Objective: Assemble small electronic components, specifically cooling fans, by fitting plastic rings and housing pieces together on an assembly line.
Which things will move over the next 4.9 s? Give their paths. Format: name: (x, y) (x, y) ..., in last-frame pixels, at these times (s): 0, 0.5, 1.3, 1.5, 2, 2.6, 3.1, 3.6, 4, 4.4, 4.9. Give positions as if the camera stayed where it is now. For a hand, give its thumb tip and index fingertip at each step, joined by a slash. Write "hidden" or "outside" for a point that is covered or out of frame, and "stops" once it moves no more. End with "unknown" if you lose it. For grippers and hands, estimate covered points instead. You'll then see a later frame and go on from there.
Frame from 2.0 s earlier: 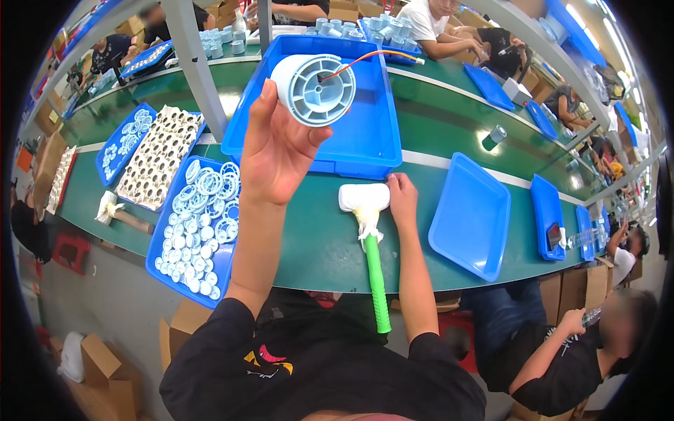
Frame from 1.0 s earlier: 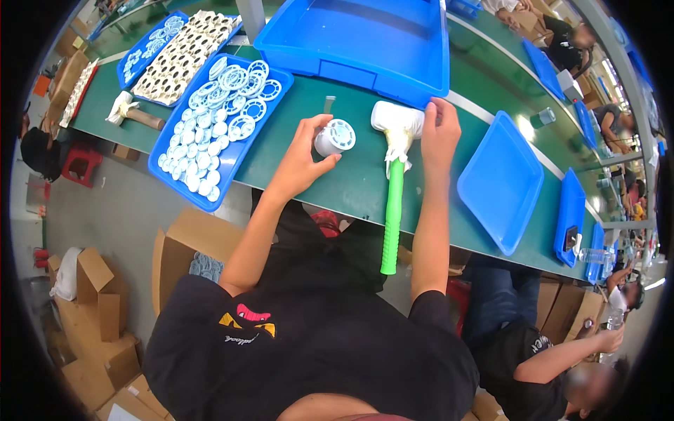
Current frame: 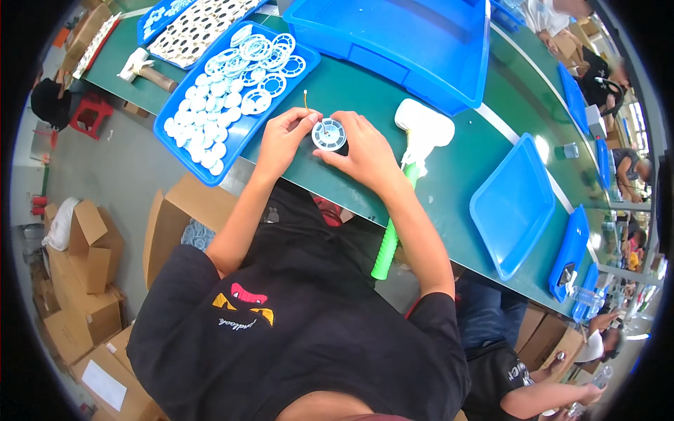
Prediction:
light blue cylindrical fan housing with wire: (329, 135) (339, 133) (342, 132) (347, 130) (323, 127) (324, 132) (325, 137) (325, 134) (333, 146) (336, 145) (337, 150)
small round plastic cap: hidden hidden hidden hidden (333, 120) hidden hidden (325, 131) (333, 145) (337, 144) (338, 149)
slotted plastic ring: hidden hidden hidden hidden (269, 85) (269, 85) (274, 86) (440, 199) (440, 193) (442, 194) (447, 197)
left hand: (315, 118)/(319, 119) (337, 161)/(331, 120) (344, 150)/(336, 118) (345, 149)/(337, 112) (333, 144)/(319, 109) (331, 142)/(322, 111) (335, 146)/(323, 111) (332, 153)/(326, 119) (338, 164)/(335, 128) (342, 166)/(340, 126) (341, 170)/(341, 128)
right hand: (318, 155)/(335, 119) (326, 146)/(348, 111) (237, 107)/(233, 98) (237, 99)/(231, 92) (336, 133)/(336, 117) (273, 115)/(270, 100) (284, 88)/(287, 79) (442, 198)/(450, 191) (426, 202)/(451, 193) (434, 203)/(460, 193) (437, 197)/(469, 194)

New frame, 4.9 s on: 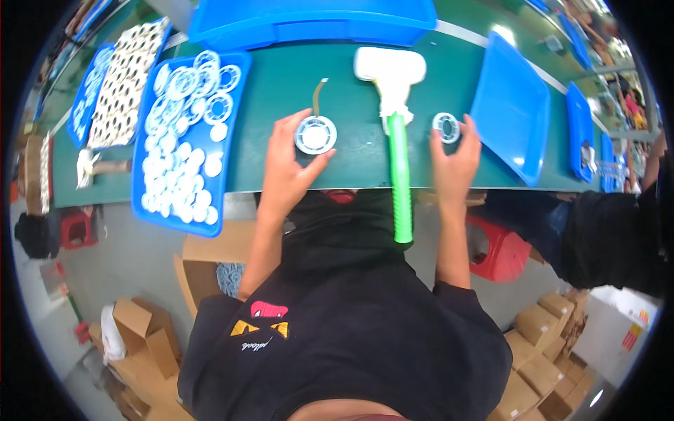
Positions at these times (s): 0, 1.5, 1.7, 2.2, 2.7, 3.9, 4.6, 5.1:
light blue cylindrical fan housing with wire: (315, 136) (314, 140) (315, 140) (339, 123) (344, 125) (352, 124) (364, 121) (362, 120)
small round plastic cap: (315, 135) (314, 137) (316, 137) (340, 121) (343, 122) (352, 123) (364, 118) (363, 117)
slotted plastic ring: (445, 128) (317, 135) (318, 135) (342, 119) (346, 121) (352, 122) (363, 116) (364, 116)
green-handled mallet with white wrapped head: (396, 120) (396, 120) (396, 120) (396, 120) (396, 120) (397, 120) (422, 149) (448, 138)
left hand: (329, 153)/(308, 113) (333, 151)/(303, 118) (336, 151)/(304, 120) (357, 137)/(330, 99) (350, 142)/(332, 98) (364, 136)/(340, 103) (373, 130)/(358, 91) (377, 133)/(357, 91)
right hand: (436, 133)/(466, 117) (317, 154)/(325, 118) (317, 155)/(325, 121) (378, 112)/(396, 84) (340, 142)/(353, 105) (387, 112)/(410, 88) (411, 140)/(425, 117) (422, 141)/(430, 124)

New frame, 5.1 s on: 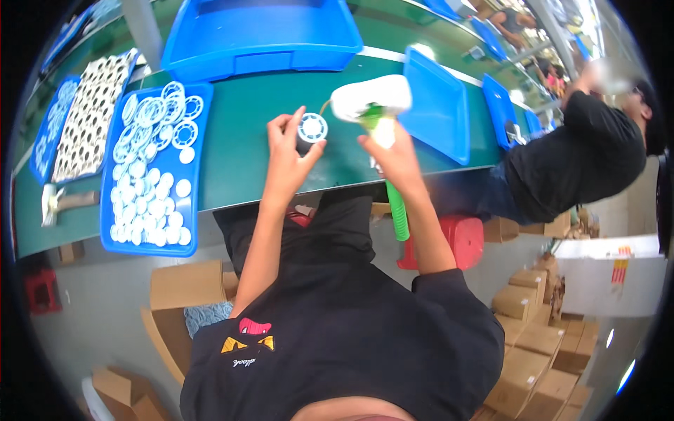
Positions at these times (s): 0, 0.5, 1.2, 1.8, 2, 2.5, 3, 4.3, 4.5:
light blue cylindrical fan housing with wire: (312, 129) (310, 127) (314, 126) (315, 128) (315, 127) (315, 123) (316, 118) (438, 123) (438, 123)
small round plastic cap: (313, 127) (311, 125) (315, 124) (315, 126) (316, 124) (315, 121) (319, 115) (444, 120) (444, 120)
slotted plastic ring: (313, 127) (311, 125) (315, 124) (315, 126) (316, 124) (315, 121) (319, 115) (444, 120) (444, 120)
green-handled mallet with white wrapped head: (382, 137) (367, 139) (364, 128) (349, 116) (350, 107) (316, 148) (294, 153) (297, 159) (305, 150)
left hand: (323, 143)/(303, 110) (322, 143)/(296, 111) (318, 141)/(291, 107) (315, 144)/(282, 108) (309, 148)/(280, 107) (214, 141)/(218, 121) (261, 132)/(229, 121) (259, 141)/(231, 128) (274, 131)/(248, 116)
right hand: (362, 142)/(366, 129) (352, 146)/(355, 136) (352, 137)/(355, 116) (342, 116)/(347, 94) (333, 117)/(340, 93) (299, 162)/(304, 124) (311, 132)/(326, 98) (365, 137)/(376, 113) (308, 174)/(312, 146)

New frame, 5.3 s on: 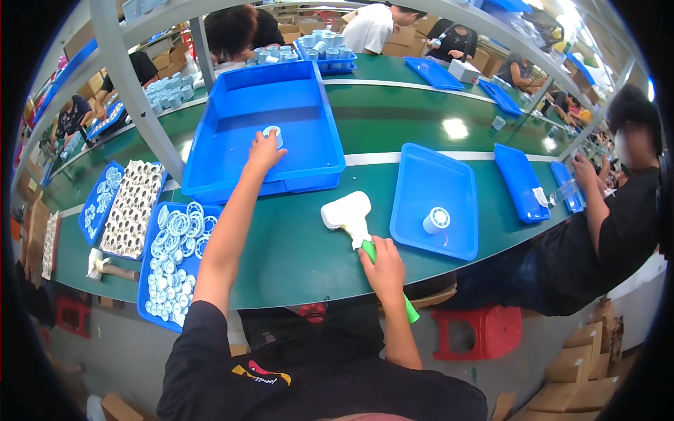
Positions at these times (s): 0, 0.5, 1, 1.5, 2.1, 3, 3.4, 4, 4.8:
light blue cylindrical fan housing with wire: (273, 137) (278, 138) (283, 166) (275, 243) (282, 238) (277, 240) (271, 244) stops
small round plastic cap: hidden hidden hidden hidden (206, 264) (254, 226) (292, 232) (237, 252) (190, 268)
left hand: (285, 151)/(274, 126) (280, 142)/(274, 131) (283, 170)/(273, 159) (291, 249)/(269, 229) (298, 246)/(271, 227) (294, 248)/(271, 229) (287, 251)/(265, 230) (282, 254)/(273, 244) (247, 254)/(235, 245)
right hand: (363, 252)/(374, 240) (361, 250)/(373, 236) (366, 252)/(376, 240) (382, 243)/(388, 237) (209, 267)/(203, 257) (255, 222)/(251, 218) (292, 228)/(289, 224) (238, 249)/(235, 240) (195, 267)/(189, 256)

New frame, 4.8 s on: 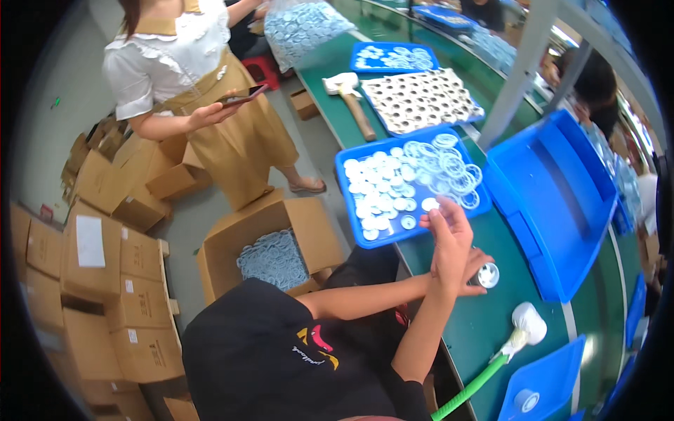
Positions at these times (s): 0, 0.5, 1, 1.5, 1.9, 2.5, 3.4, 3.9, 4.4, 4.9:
small round plastic cap: (430, 205) (524, 270) (501, 264) (507, 265) (501, 261) (500, 262) (489, 271) stops
left hand: (464, 255)/(467, 238) (482, 286)/(486, 256) (481, 285)/(490, 256) (481, 285)/(490, 257) (477, 286)/(495, 262) (476, 286)/(495, 260) (479, 286)/(490, 255) stops
right hand: (435, 213)/(439, 198) (525, 272)/(529, 261) (507, 266)/(506, 258) (511, 267)/(510, 260) (508, 264)/(508, 257) (505, 264)/(506, 259) (494, 272)/(496, 267) (496, 271)/(498, 266) (511, 283)/(511, 281) (419, 230)/(430, 219)

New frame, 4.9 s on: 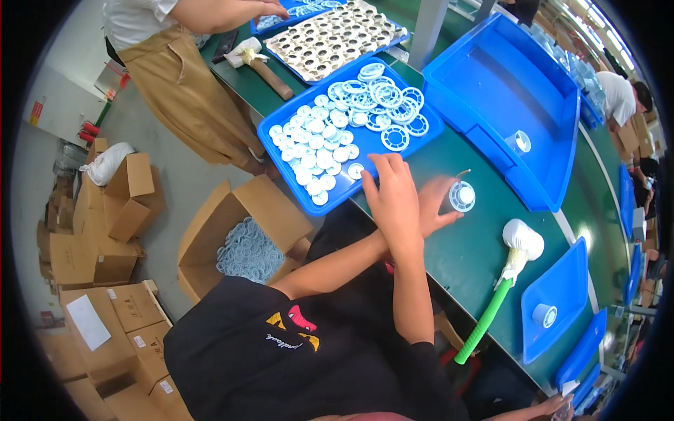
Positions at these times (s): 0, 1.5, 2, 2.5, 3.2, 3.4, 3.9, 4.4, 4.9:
green-handled mallet with white wrapped head: (507, 281) (507, 281) (507, 281) (507, 281) (507, 281) (507, 281) (507, 281) (506, 278) (491, 265)
slotted plastic ring: (395, 138) (422, 128) (475, 239) (476, 236) (460, 203) stops
right hand: (369, 175)/(377, 159) (428, 137)/(433, 140) (482, 248)/(491, 243) (465, 239)/(491, 233) (449, 217)/(473, 196) (452, 218)/(473, 197) (453, 220)/(472, 197) (497, 284)/(509, 285) (492, 265)/(482, 265)

